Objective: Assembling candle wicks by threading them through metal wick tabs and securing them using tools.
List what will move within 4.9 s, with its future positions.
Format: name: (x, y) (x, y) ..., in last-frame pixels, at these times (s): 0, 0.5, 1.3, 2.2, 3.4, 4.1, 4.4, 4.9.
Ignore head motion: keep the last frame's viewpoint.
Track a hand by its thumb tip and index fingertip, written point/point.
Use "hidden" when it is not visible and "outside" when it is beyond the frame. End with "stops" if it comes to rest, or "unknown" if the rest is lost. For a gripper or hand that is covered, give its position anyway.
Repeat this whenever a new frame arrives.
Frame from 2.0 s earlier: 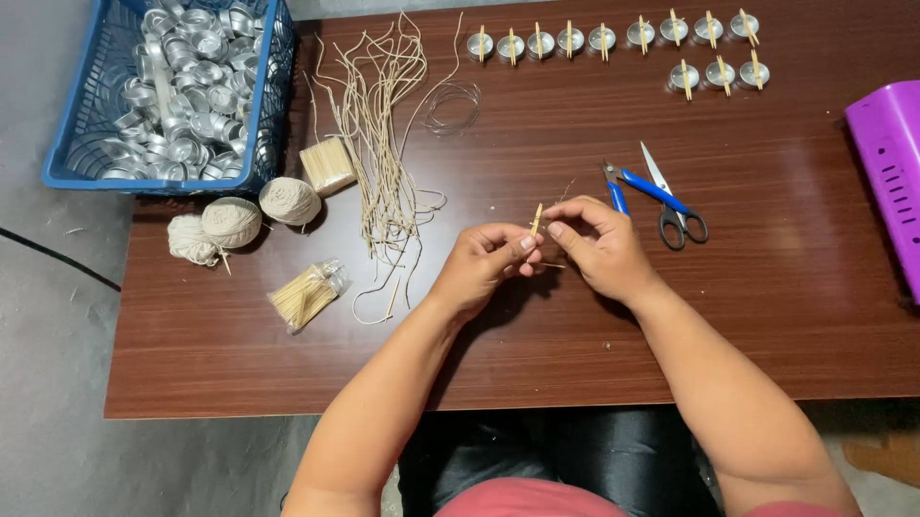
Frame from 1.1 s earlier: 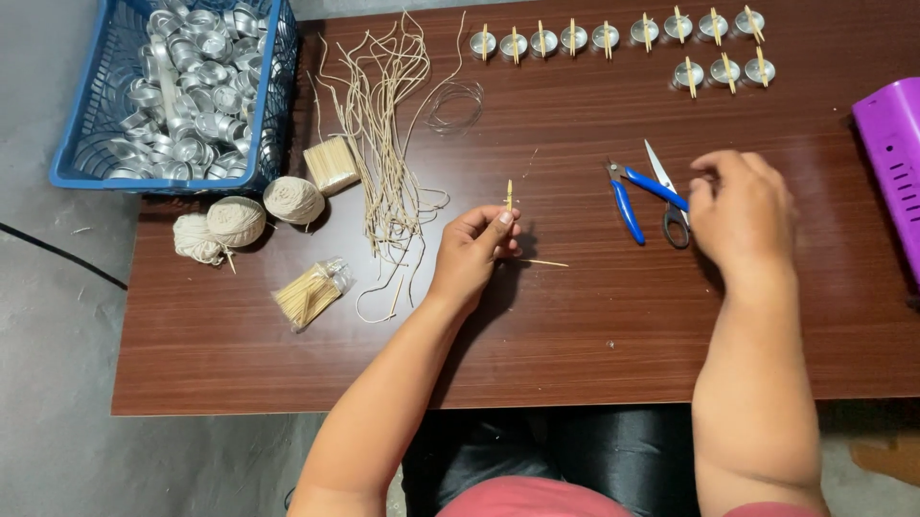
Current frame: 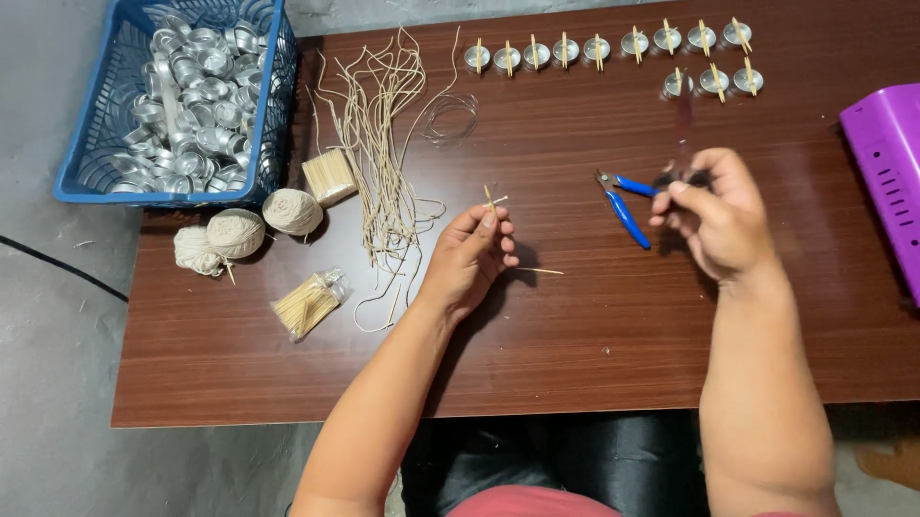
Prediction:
black-handled scissors: (684, 151) (570, 207) (534, 266) (526, 261) (526, 258) (529, 253) (529, 252) (541, 234)
right hand: (673, 189)/(694, 171) (583, 236)/(560, 203) (527, 301)/(519, 261) (524, 294)/(515, 263) (526, 292)/(519, 274) (531, 284)/(523, 274) (534, 279)/(523, 276) (546, 264)/(561, 224)

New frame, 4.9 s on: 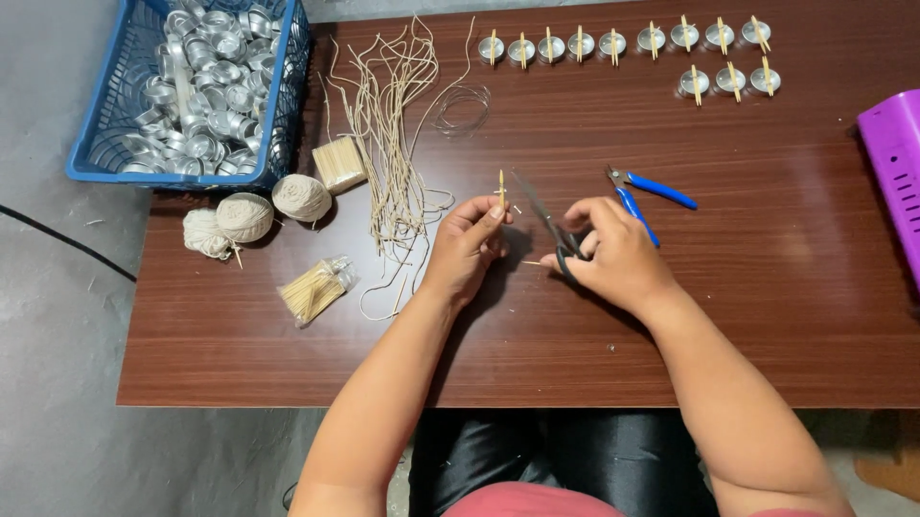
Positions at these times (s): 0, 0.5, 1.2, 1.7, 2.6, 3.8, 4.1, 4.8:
black-handled scissors: (551, 227) (586, 218) (586, 226) (569, 223) stops
blue-handled wire cutters: (637, 192) (637, 192) (637, 192) (637, 192) (636, 190) (555, 242) (561, 239) (558, 229)
wooden stick wick holder with wick: (502, 191) (525, 207) (527, 210) (543, 228) (524, 206) (522, 202) (522, 205) (513, 197)
left hand: (501, 206)/(503, 204) (512, 218)/(516, 215) (517, 221)/(519, 221) (536, 238)/(536, 232) (514, 219)/(518, 216) (510, 214)/(511, 210) (512, 216)/(514, 212) (504, 212)/(510, 211)
right hand: (553, 258)/(570, 218) (596, 252)/(604, 243) (590, 264)/(594, 254) (564, 228)/(560, 208) (629, 218)/(654, 173) (573, 250)/(533, 244) (574, 244)/(546, 251) (578, 243)/(541, 233)

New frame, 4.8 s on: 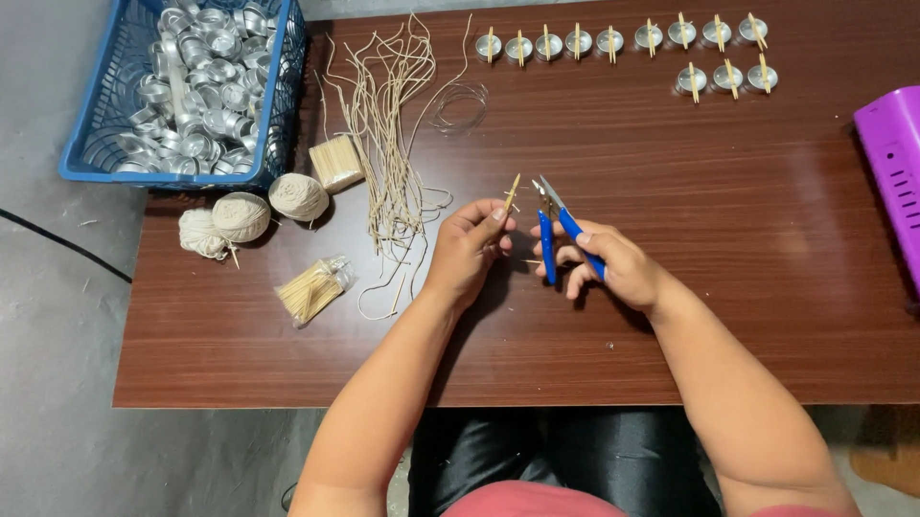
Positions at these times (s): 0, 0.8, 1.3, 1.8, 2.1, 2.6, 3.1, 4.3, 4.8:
blue-handled wire cutters: (558, 227) (558, 236) (631, 188) (637, 202) stops
wooden stick wick holder with wick: (512, 195) (505, 191) (523, 205) (532, 215) (546, 232) (551, 235) (550, 235) (546, 228) (551, 239)
left hand: (503, 210)/(509, 209) (497, 207)/(503, 205) (511, 217)/(517, 217) (521, 225)/(528, 227) (534, 236)/(538, 239) (548, 251)/(547, 240) (550, 252)/(549, 242) (545, 247)/(545, 242) (548, 258)/(549, 254)
right hand: (578, 241)/(540, 231) (574, 254)/(538, 235) (628, 212)/(652, 179) (635, 191)/(636, 165) (552, 236)/(548, 234) (553, 230)/(549, 225) (558, 226)/(551, 222) (564, 226)/(557, 220) (555, 241)/(550, 232)

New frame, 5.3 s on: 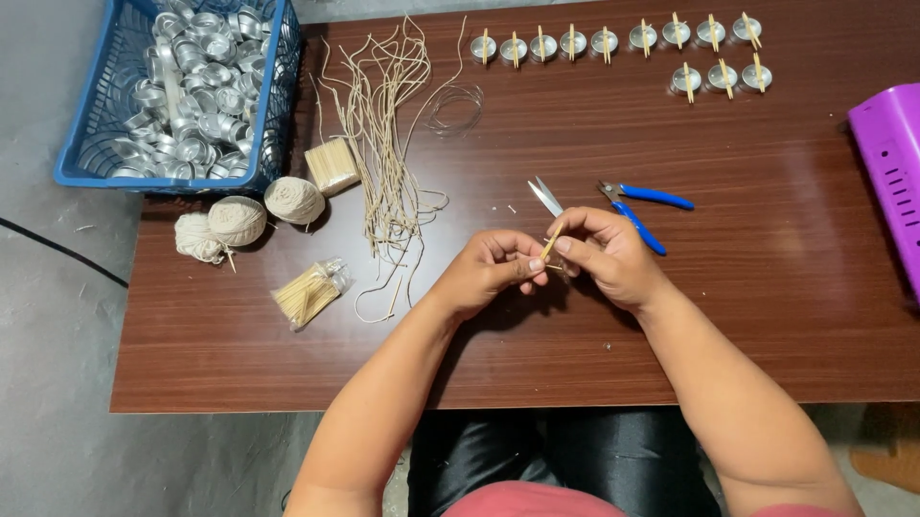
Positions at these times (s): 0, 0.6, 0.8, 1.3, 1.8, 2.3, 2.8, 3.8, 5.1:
left hand: (546, 263)/(548, 259) (539, 272)/(545, 269) (536, 278)/(541, 277) (539, 262)/(542, 257) (539, 256)/(540, 250) stops
right hand: (555, 241)/(549, 238) (550, 248)/(549, 242) (550, 256)/(548, 252) (566, 237)/(564, 214) (554, 228)/(556, 224) (554, 225)/(555, 215) (556, 226)/(558, 221) (547, 249)/(546, 248) (550, 244)/(548, 246)

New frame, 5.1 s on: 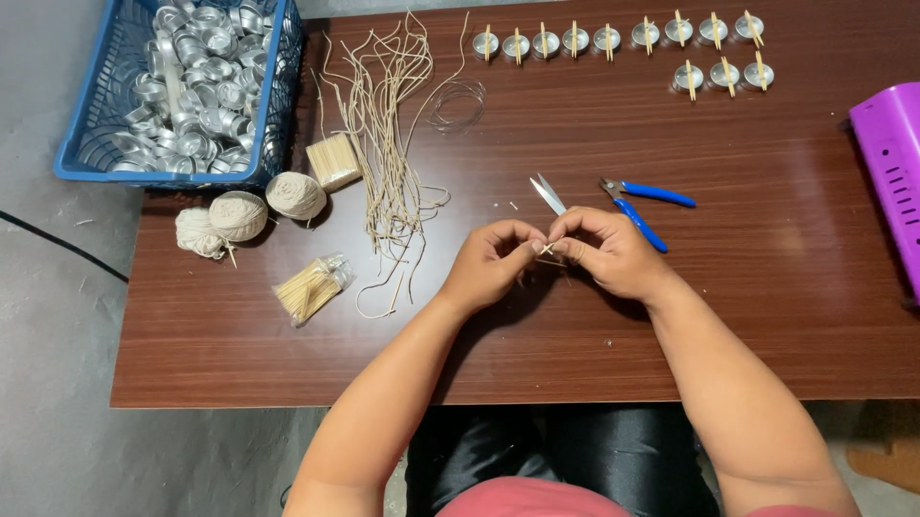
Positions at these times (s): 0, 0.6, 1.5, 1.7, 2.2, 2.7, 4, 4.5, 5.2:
wooden stick wick holder with wick: (546, 248) (545, 251) (552, 230) (554, 225) (551, 225) (557, 229) (555, 218) (559, 213) (542, 239)
small aluminium tealight cup: hidden hidden hidden hidden hidden hidden hidden (205, 53) (512, 246)
left hand: (542, 244)/(546, 242) (537, 247)/(541, 254) (545, 242)/(550, 234) (545, 240)/(550, 235) (539, 239)/(542, 242) (545, 244)/(543, 241) (236, 136)/(252, 134) (210, 48)/(219, 32) (520, 266)/(516, 214)
right hand: (552, 240)/(549, 242) (545, 246)/(544, 248) (562, 221)/(561, 213) (562, 221)/(560, 212) (559, 221)/(556, 203) (569, 217)/(566, 216) (575, 208)/(576, 207) (582, 204)/(582, 202) (557, 230)/(556, 228)

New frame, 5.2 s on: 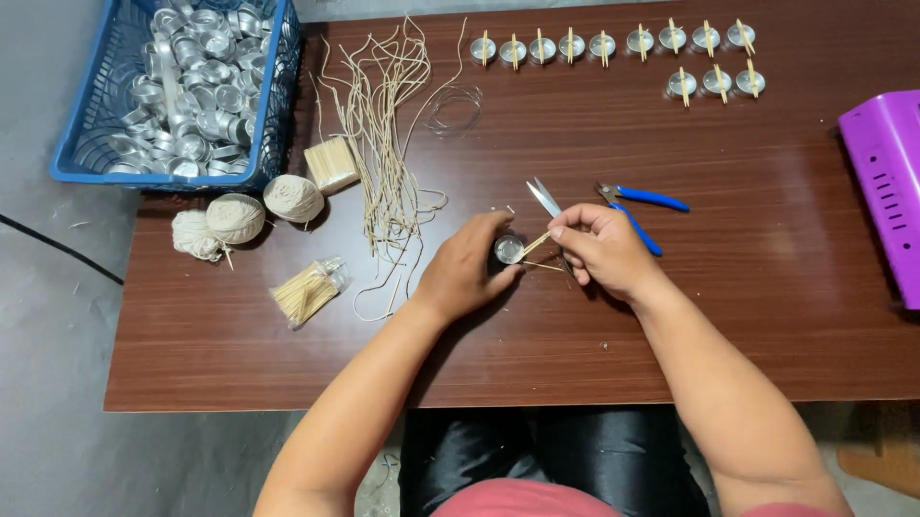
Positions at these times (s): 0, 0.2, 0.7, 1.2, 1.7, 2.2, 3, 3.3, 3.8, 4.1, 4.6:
wooden stick wick holder with wick: (538, 243) (520, 245) (510, 245) (508, 245) (506, 246) (504, 241) (523, 232) (594, 157) (636, 127) (637, 133) (638, 137)
small aluminium tealight cup: (509, 250) (507, 250) (510, 245) (511, 243) (510, 244) (507, 238) (527, 226) (598, 153) (641, 123) stops
left hand: (517, 270)/(512, 218) (514, 282)/(509, 219) (509, 269)/(496, 249) (498, 262)/(497, 241) (510, 263)/(498, 232) (515, 252)/(488, 232) (531, 260)/(492, 214) (528, 263)/(492, 212) (522, 258)/(493, 213) stops
right hand: (553, 234)/(552, 231) (537, 234)/(534, 232) (533, 241)/(528, 235) (538, 238)/(526, 229) (537, 237)/(527, 213) (540, 241)/(535, 217) (546, 227)/(545, 217) (618, 157)/(619, 154) (659, 117)/(654, 123) (660, 109)/(655, 118) (635, 147)/(648, 162)

